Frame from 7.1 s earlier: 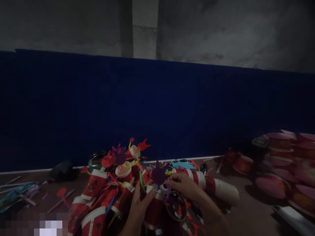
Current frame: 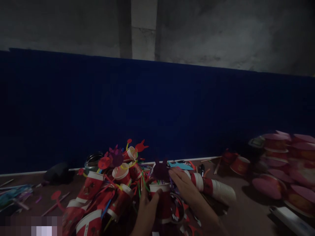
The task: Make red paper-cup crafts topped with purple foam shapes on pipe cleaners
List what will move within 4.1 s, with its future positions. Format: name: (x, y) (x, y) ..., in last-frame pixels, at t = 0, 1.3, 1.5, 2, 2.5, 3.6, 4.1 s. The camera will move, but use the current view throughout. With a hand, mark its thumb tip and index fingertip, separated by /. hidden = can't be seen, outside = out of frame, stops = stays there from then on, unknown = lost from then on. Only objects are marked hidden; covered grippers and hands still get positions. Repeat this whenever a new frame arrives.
red paper cup craft with purple foam topper: (160, 201) (159, 209) (156, 211) (149, 212) (144, 215) (148, 220) (148, 220)
large clear tape roll: (175, 208) (175, 208) (175, 208) (175, 208) (172, 204) (163, 179) (163, 179)
left hand: (159, 187)/(153, 179) (144, 181)/(144, 177) (148, 181)/(146, 178) (149, 181)/(150, 179) (147, 188)/(142, 173) (153, 184)/(156, 171) (154, 185)/(155, 171)
right hand: (168, 169)/(164, 175) (164, 176)/(163, 182) (163, 180)/(162, 189) (175, 185)/(174, 193) (174, 216)/(170, 218) (163, 190)/(162, 195) (162, 187)/(158, 193)

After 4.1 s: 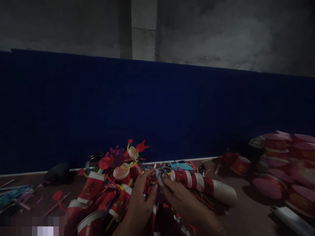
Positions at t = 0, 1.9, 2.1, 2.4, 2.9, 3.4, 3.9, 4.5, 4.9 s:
red paper cup craft with purple foam topper: (150, 220) (148, 215) (144, 188) (142, 191) (144, 207) (144, 219) stops
large clear tape roll: (164, 179) hidden hidden (182, 209) (182, 209) hidden hidden hidden hidden
left hand: (155, 185)/(155, 171) (145, 207)/(153, 185) (139, 183)/(140, 165) (136, 180)/(134, 160) (140, 188)/(142, 178) (149, 177)/(146, 183) (154, 184)/(150, 178) (152, 187)/(149, 173) (151, 188)/(149, 174)
right hand: (163, 187)/(159, 193) (175, 201)/(171, 204) (165, 214)/(161, 216) (138, 229)/(138, 230) outside (160, 187)/(154, 183) (159, 185)/(155, 179) (158, 186)/(153, 184) (159, 188)/(152, 186)

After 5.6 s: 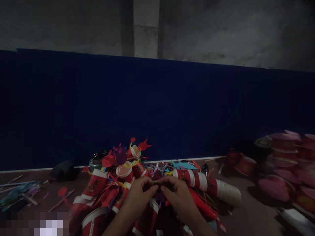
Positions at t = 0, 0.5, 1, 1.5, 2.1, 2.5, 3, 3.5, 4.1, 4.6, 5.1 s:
left hand: (158, 186)/(156, 189) (162, 187)/(157, 192) (157, 187)/(156, 190) (157, 184)/(161, 187) (155, 178)/(154, 183) (156, 182)/(154, 188) (142, 190)/(146, 187) (150, 191)/(152, 192) (148, 192)/(153, 192) (147, 196)/(155, 194) (147, 196)/(155, 197)
right hand: (161, 187)/(157, 184) (161, 188)/(161, 180) (161, 189)/(161, 181) (163, 185)/(159, 186) (169, 183)/(169, 191) (165, 187)/(158, 178) (162, 181)/(159, 181) (158, 185)/(155, 183) (160, 182)/(156, 180) (162, 190)/(155, 182) (162, 190)/(155, 186)

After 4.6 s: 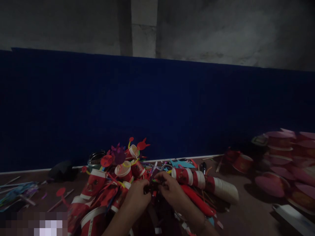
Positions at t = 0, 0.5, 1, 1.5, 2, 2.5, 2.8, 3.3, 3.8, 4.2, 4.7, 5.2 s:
red paper cup craft with purple foam topper: (142, 217) (142, 218) (140, 219) (139, 220) (139, 219) (139, 220) (139, 220) (140, 220) (151, 219) (154, 212) (161, 212) (161, 206)
left hand: (146, 195)/(154, 193) (146, 195)/(154, 195) (149, 196)/(155, 195) (147, 199)/(153, 200) (146, 200)/(152, 198) (147, 200)/(153, 199) (152, 196)/(157, 198) (150, 189)/(151, 194) (151, 196)/(153, 199) (153, 181)/(151, 185) (155, 181)/(152, 190) (151, 173)/(152, 176)
right hand: (161, 188)/(154, 180) (161, 189)/(154, 185) (161, 191)/(152, 181) (161, 193)/(151, 182) (161, 193)/(150, 182) (161, 193)/(151, 182) (161, 192)/(150, 183) (172, 205)/(168, 205) (167, 195)/(161, 185) (165, 175)/(163, 168) (162, 183)/(164, 184) (164, 171)/(163, 176)

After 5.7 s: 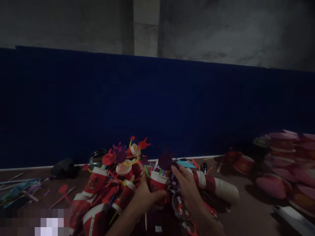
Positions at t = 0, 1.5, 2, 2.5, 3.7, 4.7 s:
red paper cup craft with purple foam topper: (158, 187) (131, 166) (131, 166) (131, 166) (151, 182) (148, 179)
black-handled scissors: hidden (165, 186) (169, 180) (169, 177) (169, 198) (165, 191)
left hand: (166, 190)/(149, 165) (135, 164)/(129, 156) (132, 162)/(129, 159) (134, 165)/(131, 160) (155, 174)/(145, 163) (154, 174)/(141, 166)
right hand: (171, 165)/(167, 165) (172, 202)/(160, 190) (177, 192)/(162, 180) (169, 178)/(161, 177) (175, 214)/(163, 206) (161, 190)/(158, 185)

